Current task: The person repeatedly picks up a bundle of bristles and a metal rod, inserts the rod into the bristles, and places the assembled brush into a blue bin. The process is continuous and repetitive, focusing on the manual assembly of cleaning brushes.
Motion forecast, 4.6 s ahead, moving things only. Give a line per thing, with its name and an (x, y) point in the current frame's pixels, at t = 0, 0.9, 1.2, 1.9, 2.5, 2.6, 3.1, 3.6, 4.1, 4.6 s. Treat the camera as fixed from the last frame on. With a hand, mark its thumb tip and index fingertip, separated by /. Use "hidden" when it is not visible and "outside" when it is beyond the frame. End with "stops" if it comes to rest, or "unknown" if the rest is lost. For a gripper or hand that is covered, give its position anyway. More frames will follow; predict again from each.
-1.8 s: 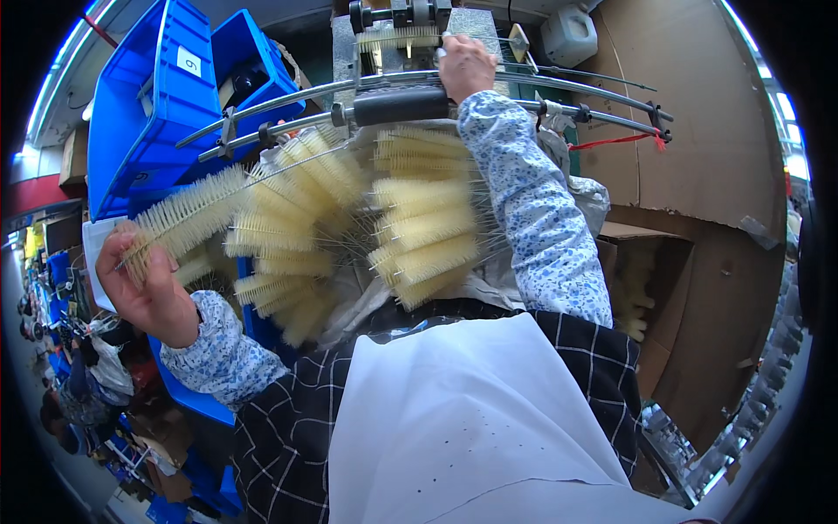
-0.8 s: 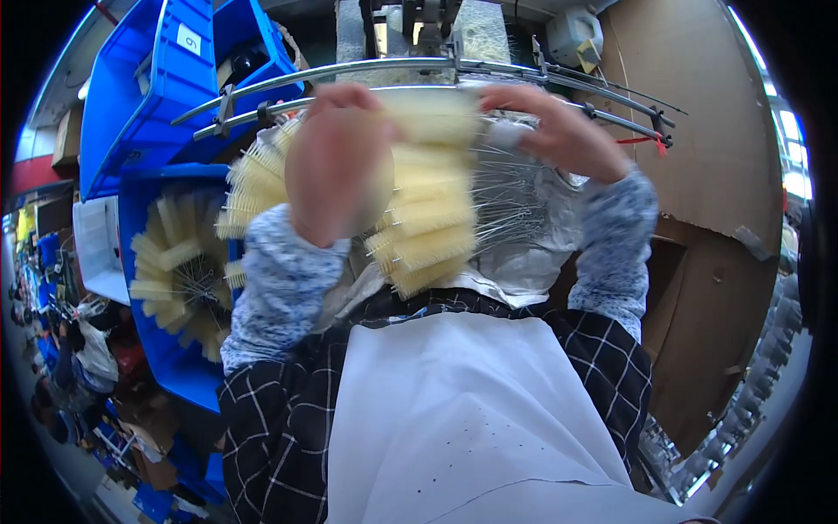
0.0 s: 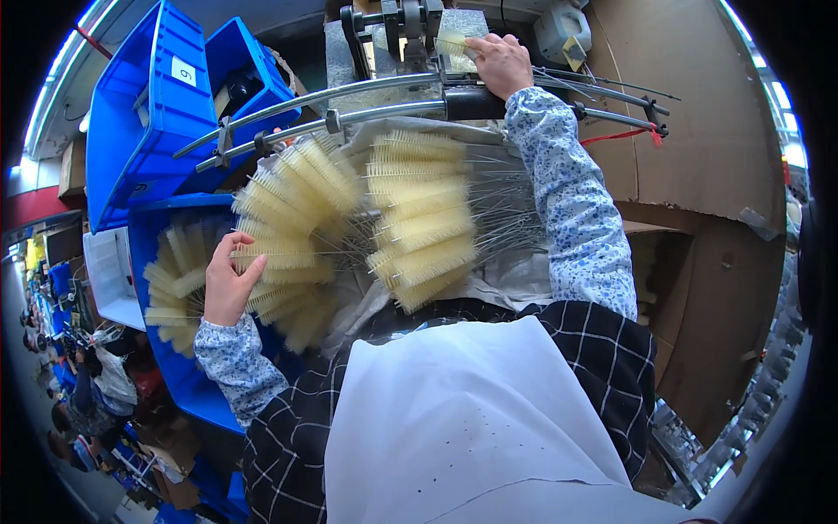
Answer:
yellow bottle brush with wire handle: (458, 46) (462, 39) (421, 40) (468, 39) (421, 145) stops
yellow bottle brush with wire handle: (278, 254) (191, 278) (191, 276) (206, 220) (372, 132) (416, 125) (465, 50) (462, 47) (459, 39) (472, 39)
yellow bottle brush with wire handle: hidden hidden hidden hidden hidden hidden (295, 273) (303, 275) (241, 260) (184, 263)
sliding carriage with black grip: (477, 102) (476, 106) (423, 106) (479, 103) stops
left hand: (260, 261)/(251, 245) (134, 294)/(106, 280) (125, 296)/(96, 281) (135, 258)/(114, 246) (298, 133)/(288, 104) (359, 128)/(346, 99) (260, 265)/(237, 248) (284, 283)/(274, 266) (201, 281)/(189, 253) (123, 298)/(116, 280)
right hand: (477, 52)/(466, 42) (504, 56)/(506, 40) (464, 57)/(466, 44) (508, 55)/(508, 41) (525, 99)/(512, 86) (458, 136)/(446, 119) (487, 58)/(479, 45) (481, 57)/(472, 45) (475, 44)/(463, 33) (509, 55)/(514, 39)

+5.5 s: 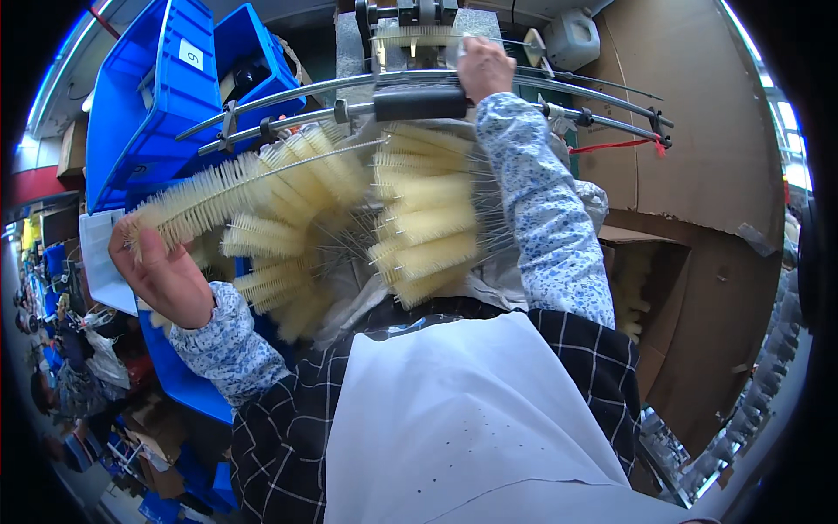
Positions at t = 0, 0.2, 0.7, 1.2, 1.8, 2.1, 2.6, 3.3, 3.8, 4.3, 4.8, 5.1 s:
yellow bottle brush with wire handle: (422, 37) (482, 38) (510, 65) (429, 136) (429, 136) (429, 136) (429, 136) (429, 136) (429, 136) hidden hidden hidden
yellow bottle brush with wire handle: (207, 199) (199, 198) (317, 148) (478, 47) (469, 45) (466, 39) (480, 38) (397, 37) (495, 39) (431, 138) stops
yellow bottle brush with wire handle: hidden hidden hidden (279, 235) (262, 238) (239, 228) (212, 220) (218, 201) (206, 189) (374, 130) (481, 49) (472, 44)
sliding carriage with black grip: (420, 103) (483, 102) (486, 104) (486, 104) (486, 104) (486, 104) (486, 104) (390, 105) (504, 102) (489, 102) stops
left hand: (141, 236)/(126, 217) (136, 241)/(125, 218) (250, 152)/(245, 126) (271, 194)/(243, 164) (238, 237)/(227, 216) (194, 250)/(175, 224) (163, 251)/(140, 226) (157, 236)/(128, 213) (151, 226)/(133, 194) (329, 135)/(325, 105) (282, 170)/(266, 146) (282, 185)/(274, 166)
right hand: (462, 53)/(463, 43) (518, 55)/(519, 46) (575, 86)/(564, 77) (491, 64)/(482, 54) (489, 55)/(482, 42) (489, 44)/(477, 30) (518, 58)/(521, 43) (441, 54)/(443, 40) (540, 48)/(541, 41) (537, 111)/(518, 94) (504, 61)/(492, 47) (498, 55)/(489, 41)

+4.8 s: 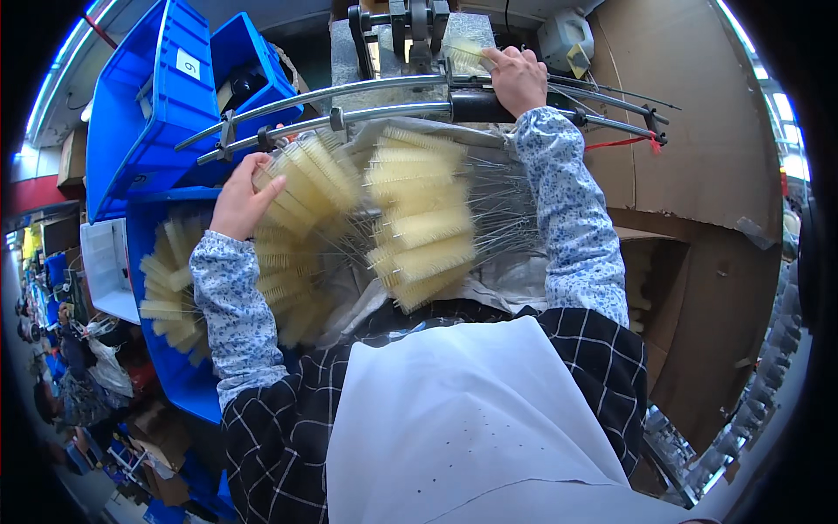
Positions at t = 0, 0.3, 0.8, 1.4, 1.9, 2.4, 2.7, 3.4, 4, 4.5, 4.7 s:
yellow bottle brush with wire handle: (471, 54) (463, 49) (461, 50) (458, 43) (458, 45) (456, 48) (459, 57) (466, 50) (462, 45) stops
yellow bottle brush with wire handle: (288, 207) (296, 208) (247, 212) (260, 207) (249, 201) stops
left hand: (280, 180)/(263, 156) (280, 195)/(272, 176) (211, 218)/(194, 190) (225, 212)/(207, 183) (417, 117)/(409, 100) (451, 118)/(430, 108) (460, 117)/(441, 107) stops
right hand: (494, 65)/(482, 51) (488, 59)/(479, 46) (478, 58)/(474, 48) (485, 45)/(467, 37) (482, 45)/(465, 40) (463, 49)/(461, 44) (469, 63)/(464, 56) (485, 57)/(476, 49) (487, 50)/(473, 45) (486, 47)/(471, 41) (481, 47)/(466, 39)

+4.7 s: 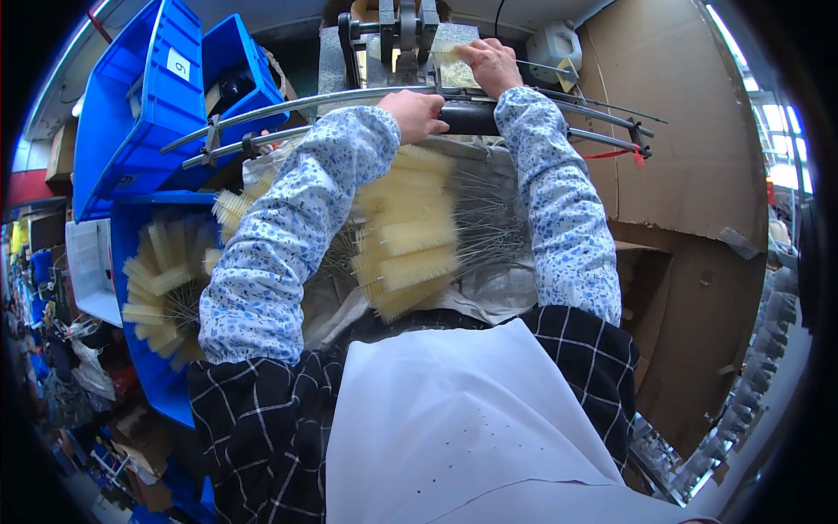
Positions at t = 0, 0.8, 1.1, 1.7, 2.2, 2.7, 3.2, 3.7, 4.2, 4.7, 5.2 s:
yellow bottle brush with wire handle: (450, 54) (468, 55) (452, 51) (441, 49) (387, 48) (471, 52) (524, 64) (417, 152) stops
yellow bottle brush with wire handle: (232, 208) (180, 184) (170, 254) (184, 245) (190, 210) (164, 175) (262, 172) (388, 138) (461, 59) (453, 53) (476, 54)
yellow bottle brush with wire handle: hidden hidden hidden hidden hidden hidden hidden hidden (265, 234) (214, 213) (177, 221)
sliding carriage with black grip: (469, 119) (473, 121) (461, 117) (446, 113) (388, 113) (473, 116) (481, 116) stops
left hand: (447, 129)/(429, 116) (127, 153)/(117, 135) (116, 223)/(104, 206) (123, 221)/(104, 194) (96, 179)/(86, 148) (73, 219)/(70, 179) (171, 160)/(176, 114) (331, 181)/(304, 122) (239, 229)/(234, 209) (176, 215)/(162, 187) (130, 226)/(115, 203)
right hand: (470, 57)/(455, 49) (501, 71)/(503, 58) (496, 71)/(499, 55) (480, 67)/(482, 58) (431, 63)/(434, 54) (508, 69)/(507, 59) (575, 93)/(565, 83) (446, 141)/(428, 120) (484, 69)/(475, 55) (478, 57)/(463, 48) (514, 73)/(520, 57)

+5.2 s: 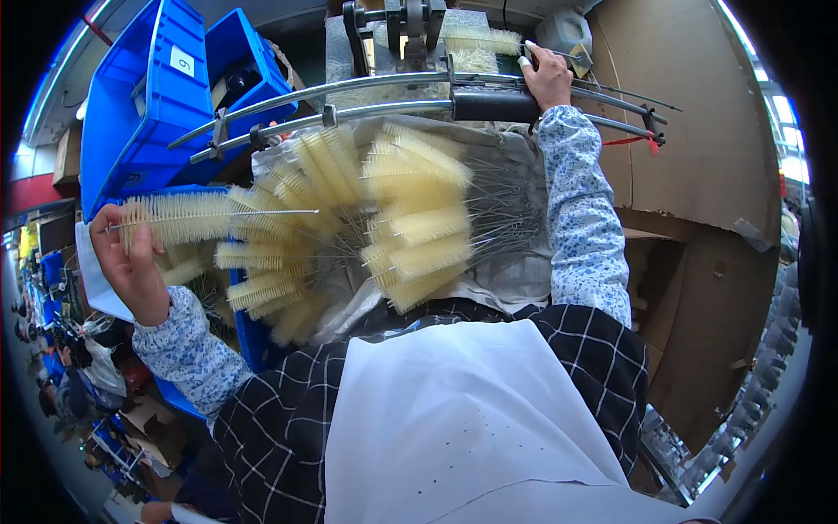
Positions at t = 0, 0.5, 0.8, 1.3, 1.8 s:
yellow bottle brush with wire handle: (484, 41) (443, 39) (386, 41) (434, 37) (500, 38)
yellow bottle brush with wire handle: (186, 217) (167, 223) (180, 203) (180, 216) (206, 258)
sliding carriage with black grip: (495, 105) (445, 104) (381, 109) (432, 104) (503, 99)
left hand: (139, 225)/(122, 204) (114, 241)/(95, 221) (115, 229)/(95, 206) (126, 236)/(106, 218) (182, 268)/(166, 265)
right hand: (523, 59)/(530, 43) (485, 56)/(486, 43) (431, 55)/(435, 44) (485, 55)/(481, 46) (540, 55)/(539, 46)

